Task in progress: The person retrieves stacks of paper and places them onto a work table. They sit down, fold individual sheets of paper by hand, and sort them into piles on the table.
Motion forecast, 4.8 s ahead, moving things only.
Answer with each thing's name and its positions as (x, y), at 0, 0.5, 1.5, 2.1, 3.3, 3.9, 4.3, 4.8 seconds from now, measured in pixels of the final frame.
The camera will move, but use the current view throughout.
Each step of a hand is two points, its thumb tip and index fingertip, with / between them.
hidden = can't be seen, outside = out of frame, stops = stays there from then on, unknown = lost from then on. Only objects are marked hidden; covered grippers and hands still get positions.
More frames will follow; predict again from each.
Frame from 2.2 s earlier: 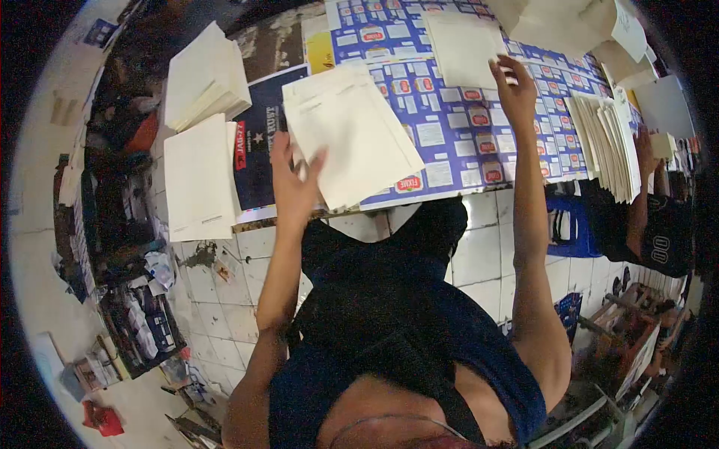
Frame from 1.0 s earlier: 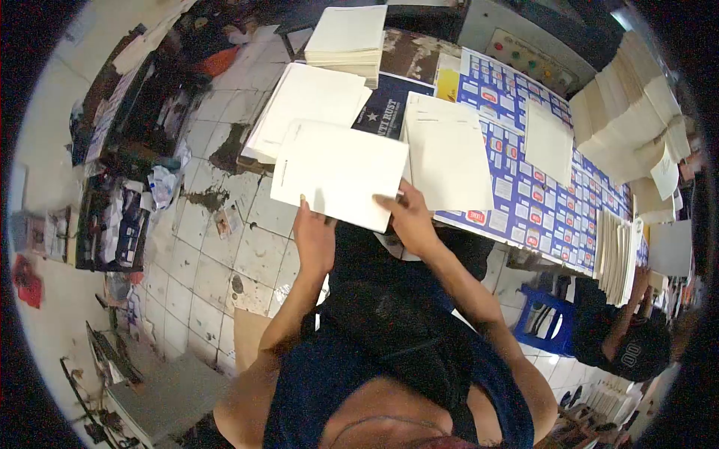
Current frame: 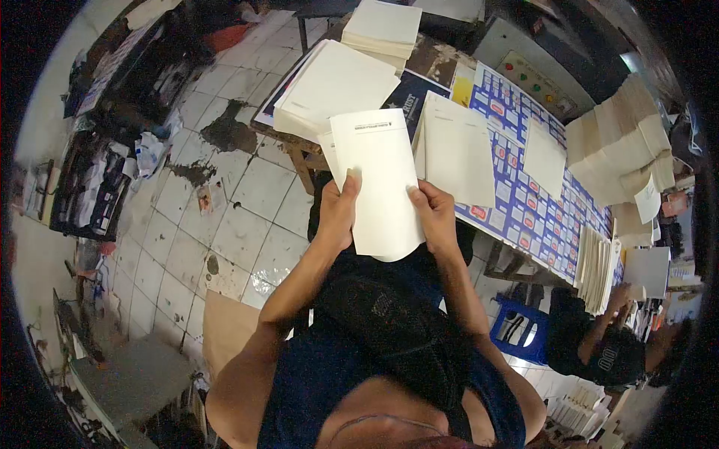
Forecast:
bundle of cream printed sheets: (544, 157) (544, 157) (544, 157) (542, 160) (549, 133) (544, 133) (541, 131) (543, 121)
thin bunch of cream letterhead sheets: (379, 182) (423, 197) (510, 144) (500, 158) (540, 176) stops
left hand: (352, 171)/(369, 167) (379, 169)/(405, 166) (463, 136)/(458, 132) (463, 129)/(451, 96) (562, 121)/(557, 105) (562, 133)/(555, 118) (558, 138)/(553, 122) (559, 128)/(549, 117)
right hand: (408, 190)/(403, 183) (439, 196)/(427, 195) (551, 165)/(548, 166) (562, 164)/(566, 178) (574, 147)/(578, 140) (568, 151)/(572, 144) (562, 151)/(565, 144) (561, 155)/(564, 150)

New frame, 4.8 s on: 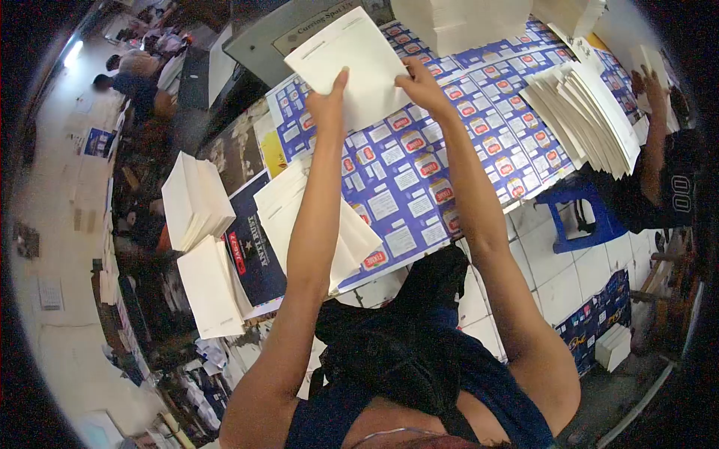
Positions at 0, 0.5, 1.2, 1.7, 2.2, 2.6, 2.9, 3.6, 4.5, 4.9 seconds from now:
bundle of cream printed sheets: (351, 67) (370, 79) (332, 33) (364, 70) (391, 98) stops
left hand: (346, 73)/(332, 73) (321, 101)/(293, 82) (312, 42)/(308, 47) (347, 35)/(348, 14) (194, 261)/(172, 247) (202, 324)/(193, 319) (193, 327)/(191, 326) (188, 330)/(190, 328) (207, 343)/(208, 325) (198, 341)/(199, 321)
right hand: (394, 80)/(397, 65) (401, 81)/(397, 60) (397, 54)/(401, 34) (408, 69)/(411, 74) (431, 75)/(453, 84) (245, 252)/(247, 234) (216, 302)/(217, 279) (217, 289)/(218, 255) (199, 227)/(216, 220) (207, 250)/(226, 251)

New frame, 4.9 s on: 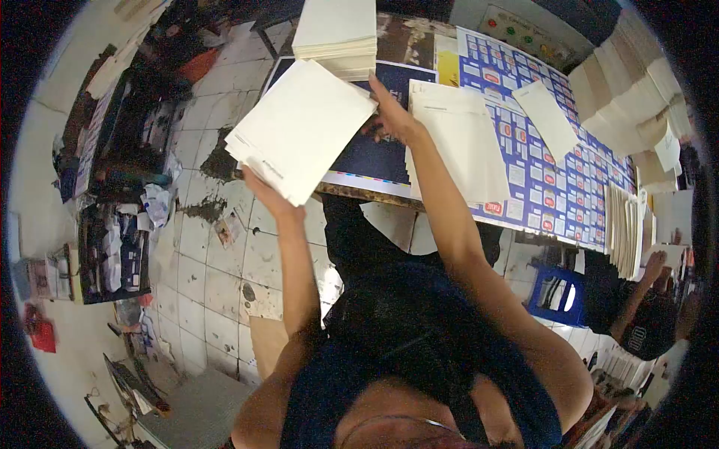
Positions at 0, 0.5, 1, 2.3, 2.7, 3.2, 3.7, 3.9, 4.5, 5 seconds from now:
thick stack of cream printed sheets: (301, 129) (292, 132) (291, 130) (309, 141) (319, 126) (319, 127) (311, 128) stops
bundle of cream printed sheets: (546, 119) (546, 119) (546, 119) (546, 119) (546, 119) (546, 119) (546, 119) (546, 119) (543, 121) (551, 161)
left hand: (246, 164)/(257, 143) (214, 178)/(242, 161) (254, 184)/(269, 173) (272, 129)/(283, 122) (293, 104)/(307, 105) (295, 130)/(296, 132) (232, 177)/(228, 168) (240, 195)/(233, 181) (346, 186)/(312, 134) (348, 180)/(349, 160)
right hand: (372, 77)/(357, 97) (345, 69)/(336, 81) (323, 62)/(319, 64) (354, 126)/(361, 135) (356, 124)/(378, 126) (424, 112)/(436, 112) (550, 152)/(550, 150) (507, 86)/(507, 80) (560, 144)/(581, 132) (515, 138)/(502, 129)

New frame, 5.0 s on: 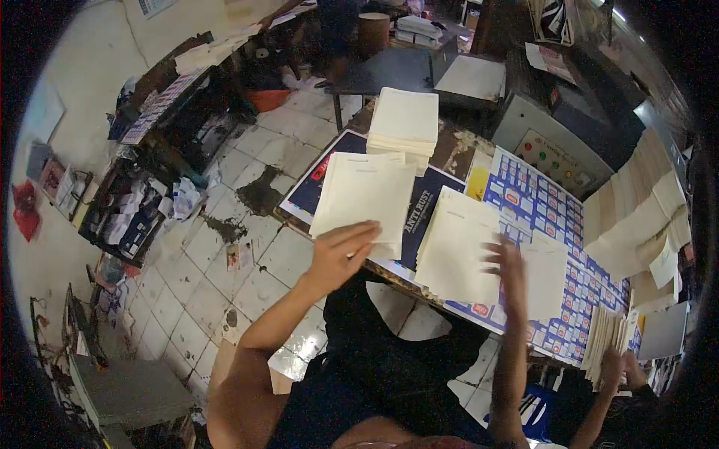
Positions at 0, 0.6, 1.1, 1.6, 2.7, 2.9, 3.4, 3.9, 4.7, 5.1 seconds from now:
thin bunch of cream letterhead sheets: (368, 202) (389, 212) (432, 200) (448, 299) (462, 289) (465, 288) (469, 291) (462, 282) (456, 280) (482, 293)
left hand: (372, 247)/(378, 232) (353, 242)/(335, 222) (375, 225)/(357, 191) (432, 289)/(440, 289) (430, 284)/(436, 284) (433, 271)/(442, 272) (436, 273)/(452, 275) (445, 284)/(449, 278) (437, 274)/(442, 267) (441, 280)/(432, 246)
right hand: (508, 249)/(502, 241) (414, 216)/(423, 213) (473, 216)/(471, 219) (478, 303)/(475, 308) (501, 300)/(497, 300) (505, 300)/(501, 300) (510, 295)/(503, 298) (502, 289)/(496, 291) (489, 301)/(494, 289) (514, 311)/(515, 289)

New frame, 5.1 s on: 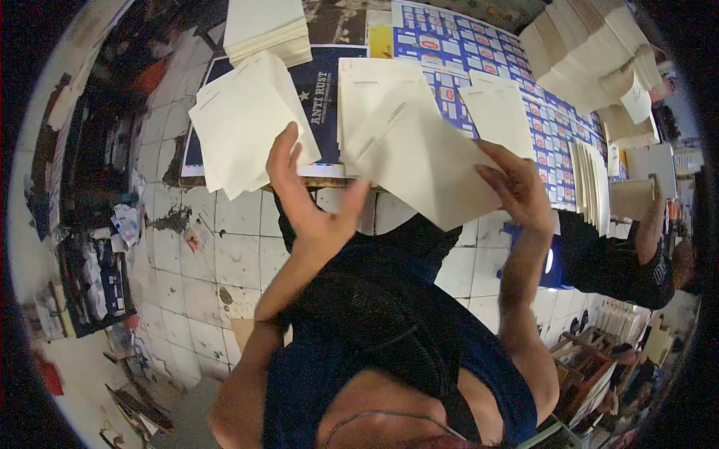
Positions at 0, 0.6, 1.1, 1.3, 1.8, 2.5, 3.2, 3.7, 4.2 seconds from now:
thin bunch of cream letterhead sheets: (427, 163) (419, 157) (432, 127) (434, 164) (406, 151) (385, 166) (372, 173) (389, 162) (397, 115)
left hand: (356, 171)/(319, 134) (367, 169)/(362, 156) (395, 133)/(385, 122) (399, 163)/(399, 146) (348, 158)/(360, 146) (339, 167)/(366, 156) (342, 172)/(366, 163) (367, 175)/(366, 166) (377, 112)/(373, 110)
right hand: (480, 175)/(470, 145) (459, 185)/(461, 156) (467, 145)/(489, 117) (477, 179)/(534, 127) (455, 188)/(457, 174) (432, 164)/(424, 173) (420, 165)/(402, 171) (440, 168)/(434, 177) (531, 126)/(527, 130)

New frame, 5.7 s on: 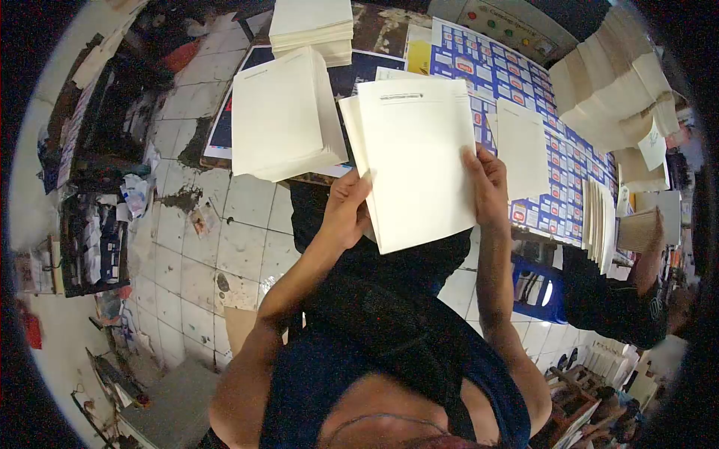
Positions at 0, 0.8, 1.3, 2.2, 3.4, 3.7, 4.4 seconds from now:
thin bunch of cream letterhead sheets: (416, 163) (436, 165) (425, 130) (393, 103) (393, 103) (393, 103) hidden
thin bunch of cream letterhead sheets: hidden hidden hidden (367, 131) (468, 145) (440, 140) (443, 127)
left hand: (363, 175)/(383, 162) (399, 170)/(398, 168) (408, 137)/(387, 116) (337, 200)/(282, 157) (425, 142)/(423, 139) (416, 129)/(407, 124) (350, 197)/(354, 155)
right hand: (465, 152)/(453, 148) (496, 173)/(488, 175) (540, 154)/(553, 156) (399, 149)/(403, 137) (534, 149)/(524, 155) (549, 149)/(553, 156) (375, 126)/(377, 124)

